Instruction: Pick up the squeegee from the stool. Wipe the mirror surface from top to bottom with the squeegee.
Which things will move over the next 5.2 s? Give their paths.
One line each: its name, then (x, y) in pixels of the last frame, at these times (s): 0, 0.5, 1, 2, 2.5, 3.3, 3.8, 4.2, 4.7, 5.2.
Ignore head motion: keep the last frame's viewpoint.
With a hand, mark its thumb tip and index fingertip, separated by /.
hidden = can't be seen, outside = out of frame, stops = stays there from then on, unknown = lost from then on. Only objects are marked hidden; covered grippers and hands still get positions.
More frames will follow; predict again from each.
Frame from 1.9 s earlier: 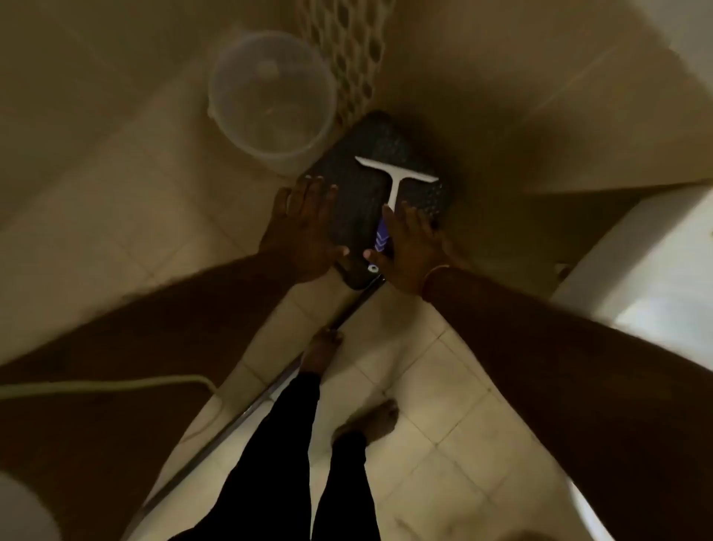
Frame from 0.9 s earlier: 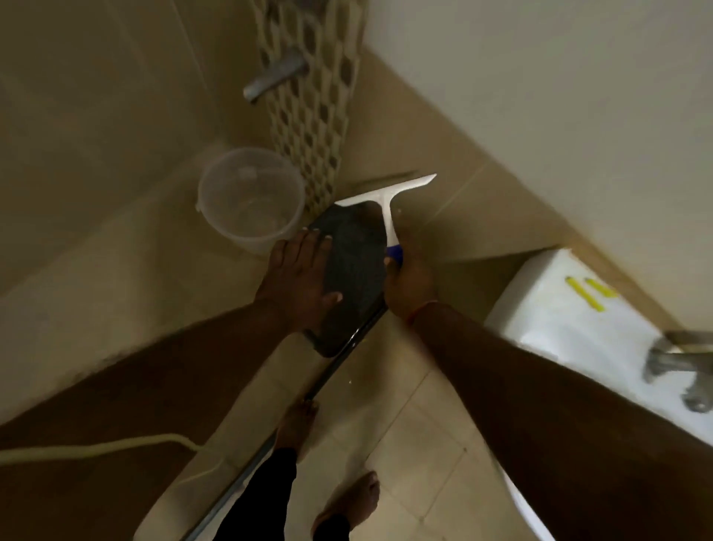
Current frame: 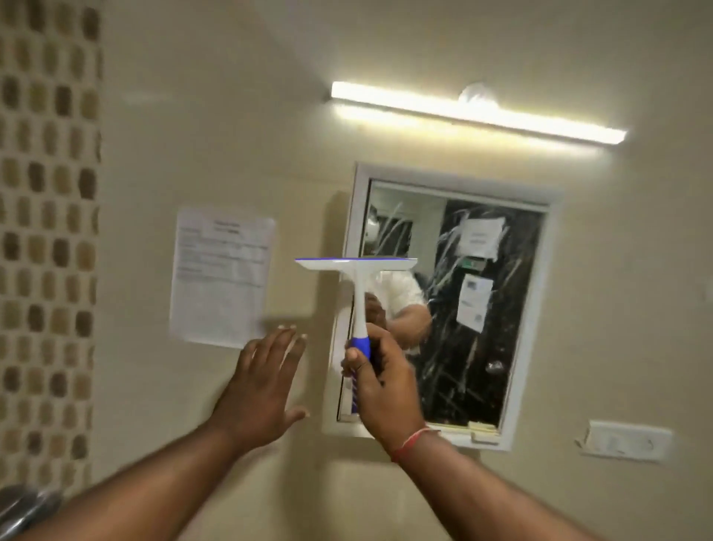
white and blue squeegee: (360, 307) (428, 226) (434, 223) (424, 266) (414, 305) (405, 356) (398, 401) (391, 449) (394, 440) (457, 364)
left hand: (307, 424)/(299, 341) (357, 273)/(355, 169) (355, 277)/(359, 180) (358, 331)/(351, 220) (348, 392)/(345, 281) (337, 428)/(337, 327) (331, 444)/(334, 344) (318, 457)/(333, 362) (318, 461)/(332, 370) (352, 339)/(353, 236)
right hand: (355, 352)/(353, 331) (421, 257)/(436, 222) (426, 245)/(439, 203) (416, 304)/(438, 252) (400, 351)/(425, 298) (391, 407)/(415, 360) (385, 453)/(407, 404) (383, 503)/(402, 452) (387, 483)/(400, 432) (457, 388)/(461, 349)

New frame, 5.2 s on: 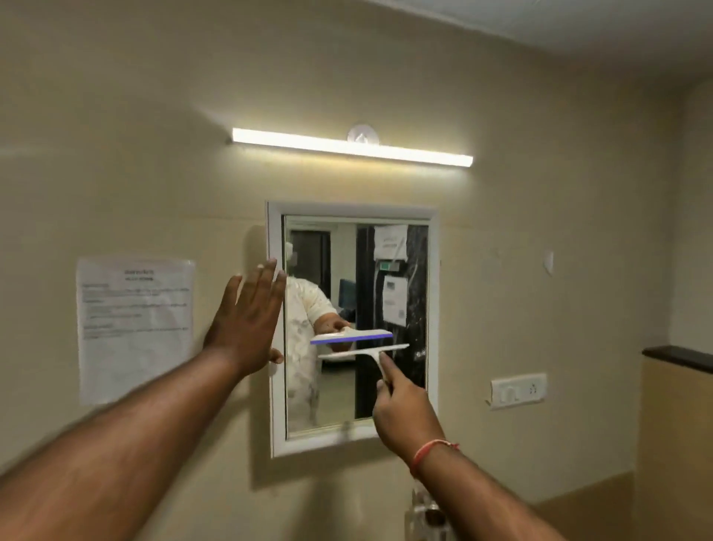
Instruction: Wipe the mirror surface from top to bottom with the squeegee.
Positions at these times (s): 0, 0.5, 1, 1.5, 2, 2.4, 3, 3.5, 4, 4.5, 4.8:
white and blue squeegee: (380, 361) (396, 243) (407, 237) (404, 238) (404, 244) (404, 269) (405, 334) (403, 392) (401, 433) stops
left hand: (288, 361)/(275, 268) (287, 314)/(268, 210) (290, 312)/(268, 211) (290, 315)/(269, 211) (293, 328)/(272, 230) (293, 360)/(277, 265) (292, 398)/(280, 304) (282, 453)/(281, 351) (283, 483)/(285, 386) (269, 502)/(273, 398) (261, 539)/(270, 418)
right hand: (382, 380)/(381, 348) (396, 250)/(399, 227) (408, 245)/(409, 223) (402, 245)/(405, 223) (403, 255)/(408, 231) (403, 283)/(407, 258) (403, 354)/(409, 322) (403, 418)/(408, 384) (404, 461)/(406, 422) (402, 447)/(403, 417) (403, 442)/(401, 414)

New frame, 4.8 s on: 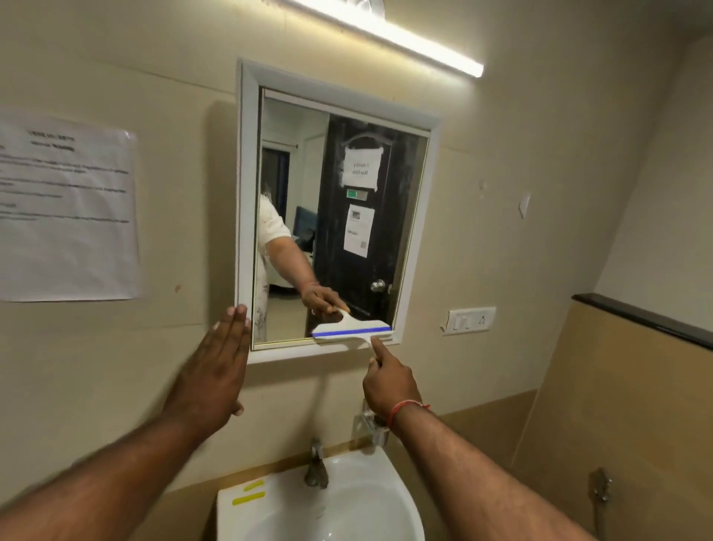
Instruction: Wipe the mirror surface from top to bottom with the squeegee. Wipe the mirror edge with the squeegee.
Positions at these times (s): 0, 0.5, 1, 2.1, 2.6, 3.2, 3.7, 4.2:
white and blue squeegee: (372, 345) (365, 307) (314, 178) (299, 160) (316, 163) (386, 177) (439, 183) (439, 187)
left hand: (225, 440)/(236, 328) (247, 370)/(232, 263) (255, 205)/(247, 75) (269, 185)/(262, 53) (262, 185)/(268, 49) (267, 186)/(275, 56) (270, 205)/(279, 71) (263, 214)/(275, 83)
right hand: (375, 358)/(374, 333) (368, 318)/(367, 295) (332, 197)/(311, 163) (319, 177)/(287, 143) (340, 175)/(307, 146) (407, 198)/(387, 166) (456, 193)/(437, 167) (460, 199)/(443, 176)

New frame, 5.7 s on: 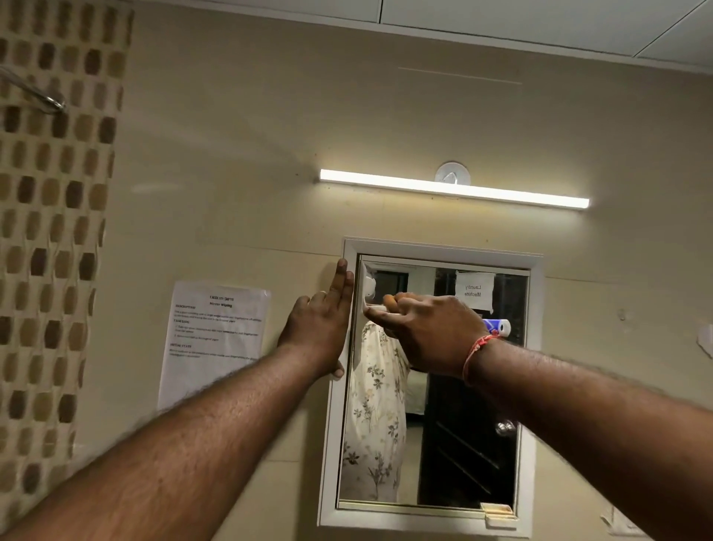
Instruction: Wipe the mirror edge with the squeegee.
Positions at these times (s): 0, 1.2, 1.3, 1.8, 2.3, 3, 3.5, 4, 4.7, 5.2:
white and blue squeegee: (373, 311) (446, 321) (463, 322) (530, 330) (544, 333) (545, 333) (379, 365) (366, 372) stops
left hand: (343, 368)/(347, 261) (351, 375)/(353, 267) (352, 375)/(354, 267) (352, 386)/(355, 271) (346, 379)/(357, 270) (343, 374)/(353, 269) (341, 383)/(349, 279) (343, 402)/(345, 289) (343, 405)/(343, 295) (343, 404)/(344, 296)
right hand: (393, 331)/(364, 302) (462, 342)/(443, 310) (474, 342)/(456, 310) (551, 337)/(526, 311) (565, 339)/(539, 313) (568, 342)/(541, 316) (400, 383)/(373, 359) (383, 388)/(358, 361) (383, 399)/(359, 362) (382, 392)/(356, 363)

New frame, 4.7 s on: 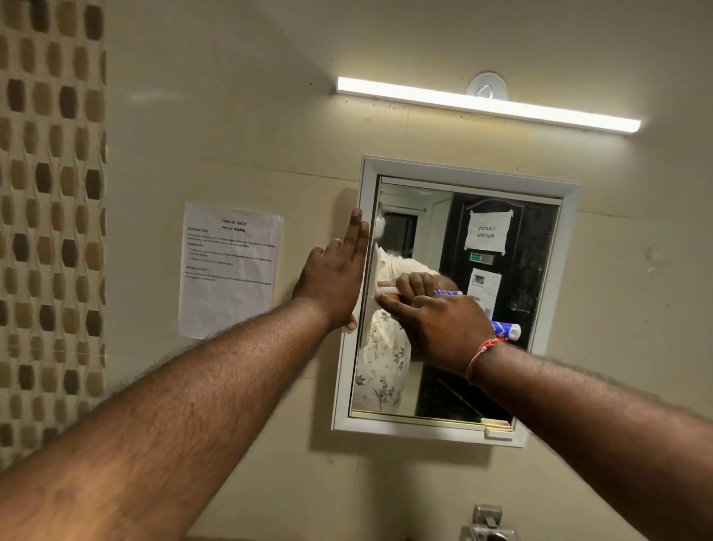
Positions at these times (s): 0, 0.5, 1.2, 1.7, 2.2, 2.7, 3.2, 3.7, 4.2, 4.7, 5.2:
white and blue squeegee: (384, 297) (384, 296) (470, 301) (537, 311) (557, 317) (528, 327) (404, 342) (378, 353) (379, 354) (451, 367) (534, 374)
left hand: (358, 327)/(362, 217) (358, 326)/(363, 218) (351, 315)/(363, 222) (358, 327)/(366, 219) (358, 330)/(363, 223) (358, 330)/(363, 230) (351, 355)/(357, 259) (347, 381)/(353, 281) (348, 388)/(353, 287) (354, 388)/(353, 291) (351, 397)/(353, 297)
right hand: (399, 322)/(377, 285) (398, 315)/(374, 287) (487, 319)/(466, 286) (561, 330)/(536, 296) (579, 336)/(554, 302) (546, 344)/(527, 313) (417, 363)/(400, 330) (391, 373)/(374, 342) (397, 376)/(375, 343) (467, 397)/(447, 356) (556, 400)/(530, 362)

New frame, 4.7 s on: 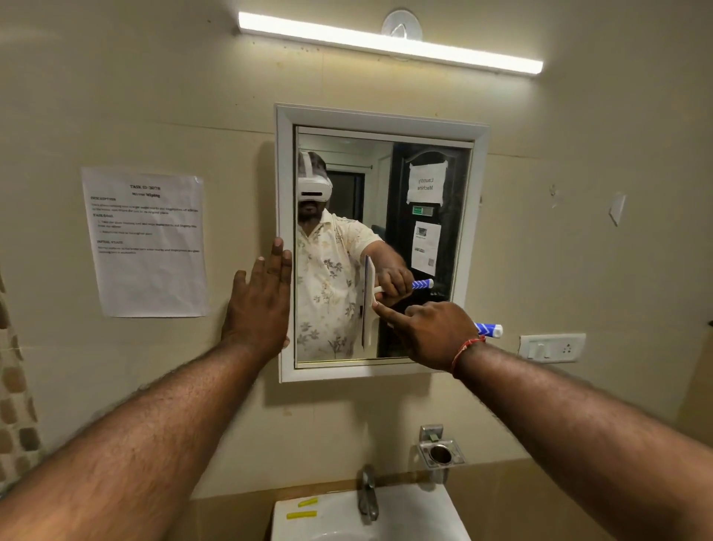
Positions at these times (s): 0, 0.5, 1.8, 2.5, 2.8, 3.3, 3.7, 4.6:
white and blue squeegee: (382, 309) (455, 306) (338, 329) (310, 321) (312, 321) (328, 320) (382, 322) (468, 319)
left hand: (294, 341)/(279, 248) (292, 349)/(281, 254) (290, 357)/(279, 263) (289, 356)/(276, 267) (288, 356)/(276, 267) (295, 355)/(280, 266) (295, 361)/(280, 268) (294, 365)/(282, 271)
right hand: (398, 334)/(378, 300) (473, 325)/(452, 296) (355, 348)/(337, 321) (322, 337)/(303, 311) (325, 339)/(305, 312) (345, 340)/(322, 312) (403, 345)/(380, 316) (486, 337)/(464, 308)

